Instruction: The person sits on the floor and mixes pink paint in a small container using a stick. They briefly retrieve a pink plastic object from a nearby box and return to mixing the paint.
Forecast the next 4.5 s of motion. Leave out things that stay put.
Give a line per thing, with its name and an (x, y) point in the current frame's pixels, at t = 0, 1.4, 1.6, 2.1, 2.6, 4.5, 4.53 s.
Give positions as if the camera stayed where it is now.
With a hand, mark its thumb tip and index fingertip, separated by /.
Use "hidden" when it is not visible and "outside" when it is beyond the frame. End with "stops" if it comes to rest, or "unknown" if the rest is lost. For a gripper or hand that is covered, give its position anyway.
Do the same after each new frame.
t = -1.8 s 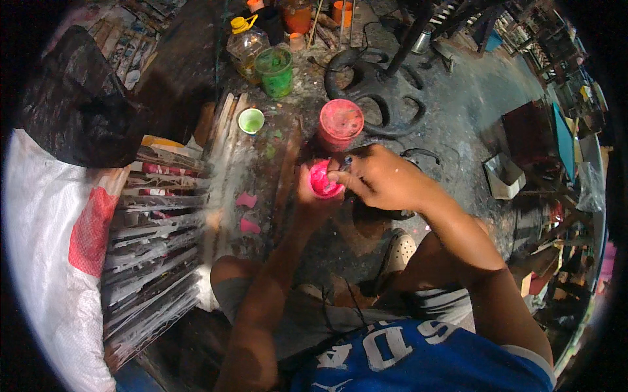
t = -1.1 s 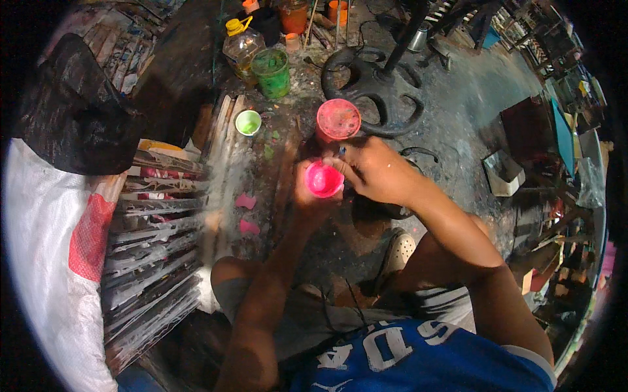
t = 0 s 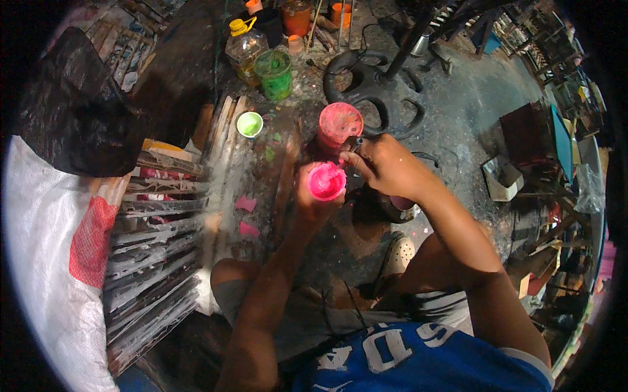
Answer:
small pink paint cup: (327, 181) (329, 180) (330, 182) (336, 193) stops
thin dark mixing stick: (349, 155) (362, 168) (369, 164) (357, 159) (361, 155) (368, 172) (370, 169)
left hand: (342, 190)/(323, 166) (350, 190)/(338, 171) (348, 190)/(332, 169) (355, 195)/(342, 172) (354, 190)/(341, 169) (356, 200)/(341, 174) (356, 199)/(340, 174)
right hand: (347, 162)/(359, 160) (335, 154)/(359, 182) (351, 136)/(366, 160) (330, 144)/(339, 173) (338, 136)/(345, 170) (343, 151)/(348, 174) (347, 146)/(350, 169)

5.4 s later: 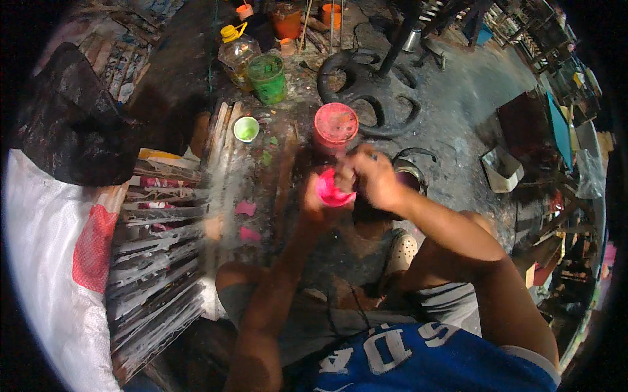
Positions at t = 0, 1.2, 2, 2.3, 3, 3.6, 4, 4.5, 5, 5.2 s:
small pink paint cup: (334, 188) (332, 174) (398, 192) (398, 189) (401, 190) (394, 182) (394, 183) (395, 186) (385, 182) (386, 184)
thin dark mixing stick: (361, 170) (377, 161) (449, 179) (455, 192) (435, 172) (436, 169) (435, 170) (436, 173) (421, 180) (421, 170)
left hand: (352, 198)/(336, 176) (353, 182)/(333, 153) (404, 203)/(405, 174) (404, 205)/(405, 174) (408, 204)/(408, 174) (407, 199)/(397, 165) (405, 200)/(398, 166) (404, 201)/(401, 170) (396, 197)/(392, 167) (394, 198)/(389, 168)
right hand: (333, 148)/(346, 176) (371, 161)/(368, 160) (445, 185)/(442, 179) (449, 194)/(448, 188) (431, 176)/(431, 172) (427, 175)/(431, 170) (426, 172)/(426, 169) (427, 175)/(428, 173) (413, 187)/(412, 183) (414, 175)/(415, 170)

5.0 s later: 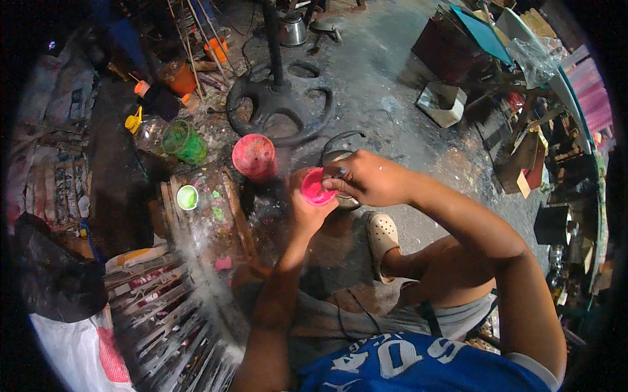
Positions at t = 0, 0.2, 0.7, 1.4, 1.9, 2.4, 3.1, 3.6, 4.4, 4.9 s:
small pink paint cup: (317, 187) (319, 188) (316, 191) (314, 194) (312, 195) (308, 197) (312, 197) (306, 196) stops
thin dark mixing stick: (337, 175) (333, 165) (325, 169) (330, 173) (315, 177) (319, 171) (317, 172) (320, 171) (307, 182) (315, 168)
left hand: (335, 195)/(315, 171) (334, 196)/(314, 172) (332, 197)/(312, 176) (331, 201)/(309, 180) (326, 200)/(307, 181) (323, 202)/(302, 183) (328, 203)/(306, 183) (324, 201)/(302, 184) stops
right hand: (330, 187)/(330, 182) (327, 174)/(328, 167) (316, 182)/(322, 174) (326, 187)/(327, 182) (314, 183)/(318, 178) (313, 186)/(317, 181) (315, 184)/(329, 182) (314, 190)/(326, 183) (303, 192)/(312, 189) (310, 185)/(316, 182)

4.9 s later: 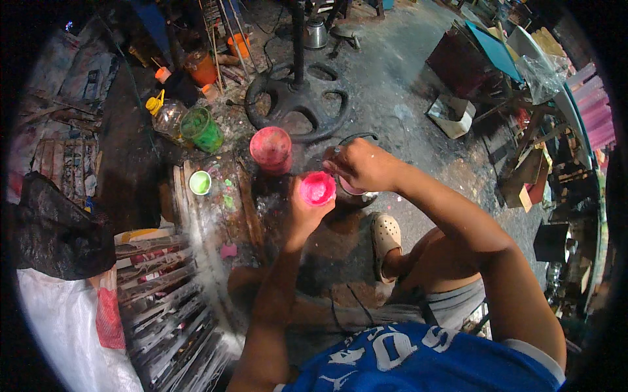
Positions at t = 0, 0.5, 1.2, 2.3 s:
thin dark mixing stick: (332, 160) (333, 174) (332, 161) (331, 169)

